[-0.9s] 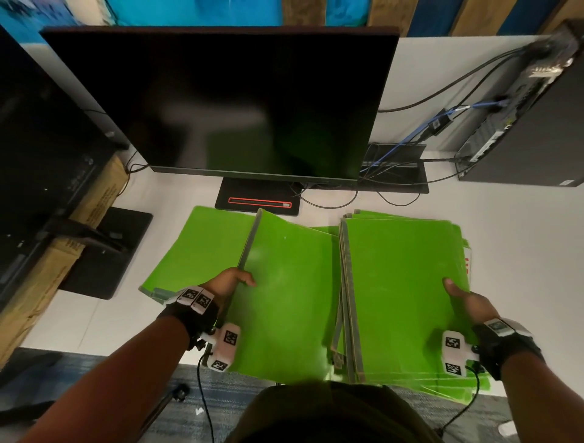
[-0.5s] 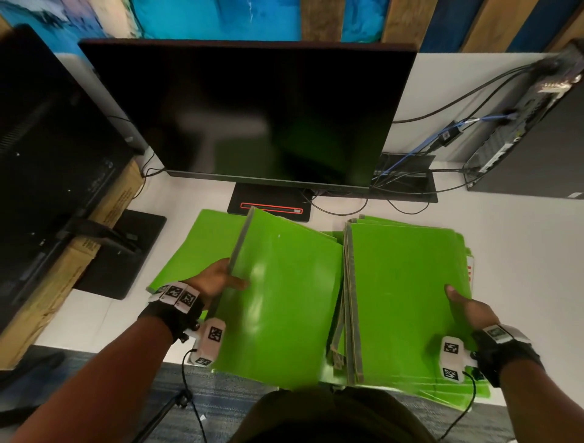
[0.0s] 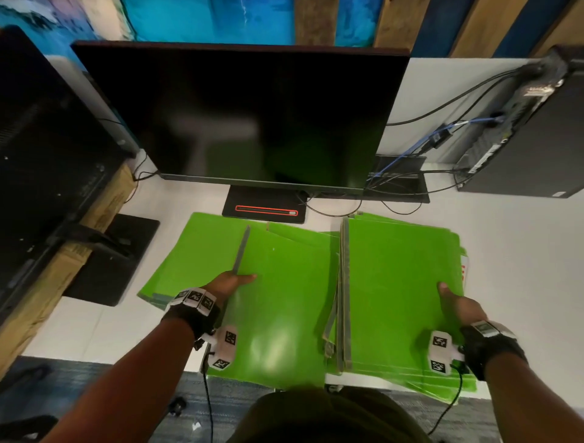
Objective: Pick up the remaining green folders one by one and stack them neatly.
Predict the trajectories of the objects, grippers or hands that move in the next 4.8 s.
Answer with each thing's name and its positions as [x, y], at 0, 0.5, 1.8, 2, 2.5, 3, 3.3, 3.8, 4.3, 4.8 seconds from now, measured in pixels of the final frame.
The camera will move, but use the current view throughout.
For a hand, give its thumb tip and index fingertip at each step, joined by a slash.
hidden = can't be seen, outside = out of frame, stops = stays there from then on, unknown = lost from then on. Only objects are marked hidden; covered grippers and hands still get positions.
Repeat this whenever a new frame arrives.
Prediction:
glossy green folder with grey spine: [278, 306] [285, 304] [371, 286] [379, 299] [399, 299] stops
light green folders with grey spines: [196, 256] [196, 256] [196, 256] [196, 256] [196, 256] [226, 274] [221, 273] [237, 272] [345, 291] [321, 286]
green folder: hidden hidden [321, 287] [321, 287] [321, 287] [321, 287] [321, 287] [321, 287] [321, 287] [298, 259]
thick stack of green folders: [401, 300] [402, 302] [437, 301] [442, 296] [398, 303] [399, 302] [398, 304] [401, 304] [420, 310] [408, 304]
left hand: [262, 276]/[248, 282] [262, 273]/[248, 276] [342, 247]/[328, 239] [351, 263]/[326, 252] [298, 271]/[291, 256] [219, 321]/[211, 298] [201, 300]/[189, 304] [185, 283]/[181, 272] [296, 263]/[292, 263] [262, 269]/[254, 272]
right hand: [439, 284]/[450, 306] [439, 284]/[451, 306] [451, 289]/[447, 315] [456, 286]/[448, 308] [435, 278]/[438, 306] [433, 281]/[445, 314] [434, 282]/[448, 314] [432, 279]/[446, 319] [439, 285]/[445, 315] [439, 284]/[444, 314]

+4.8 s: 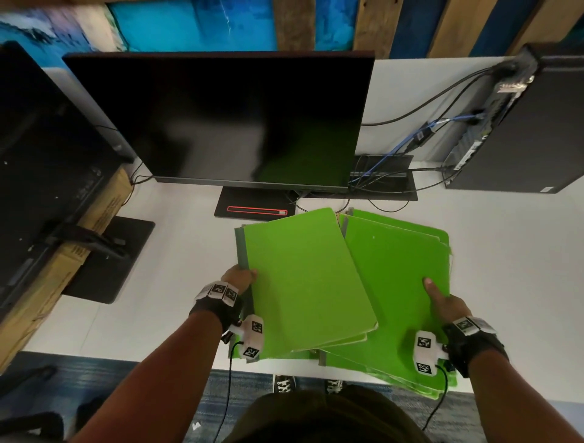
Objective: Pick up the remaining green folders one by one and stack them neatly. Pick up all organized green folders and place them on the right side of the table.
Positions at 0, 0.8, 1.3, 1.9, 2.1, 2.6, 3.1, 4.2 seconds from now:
light green folders with grey spines: [306, 281] [249, 232] [363, 197] [380, 294] hidden hidden hidden hidden
green folder: [272, 251] [237, 208] [368, 163] hidden hidden hidden hidden hidden
thick stack of green folders: [394, 300] [386, 299] [380, 322] [381, 295] [393, 290] [327, 225] [280, 252] [282, 269]
left hand: [252, 267]/[245, 270] [202, 235]/[189, 213] [298, 198]/[277, 142] [334, 252]/[329, 232] [354, 243]/[328, 227] [258, 234]/[262, 197] [176, 197]/[203, 176] [217, 201]/[226, 186]
right hand: [423, 280]/[430, 310] [423, 280]/[432, 310] [425, 280]/[428, 306] [418, 288]/[427, 286] [431, 296]/[443, 286] [368, 264]/[388, 230] [389, 225]/[368, 202] [367, 213]/[359, 204]

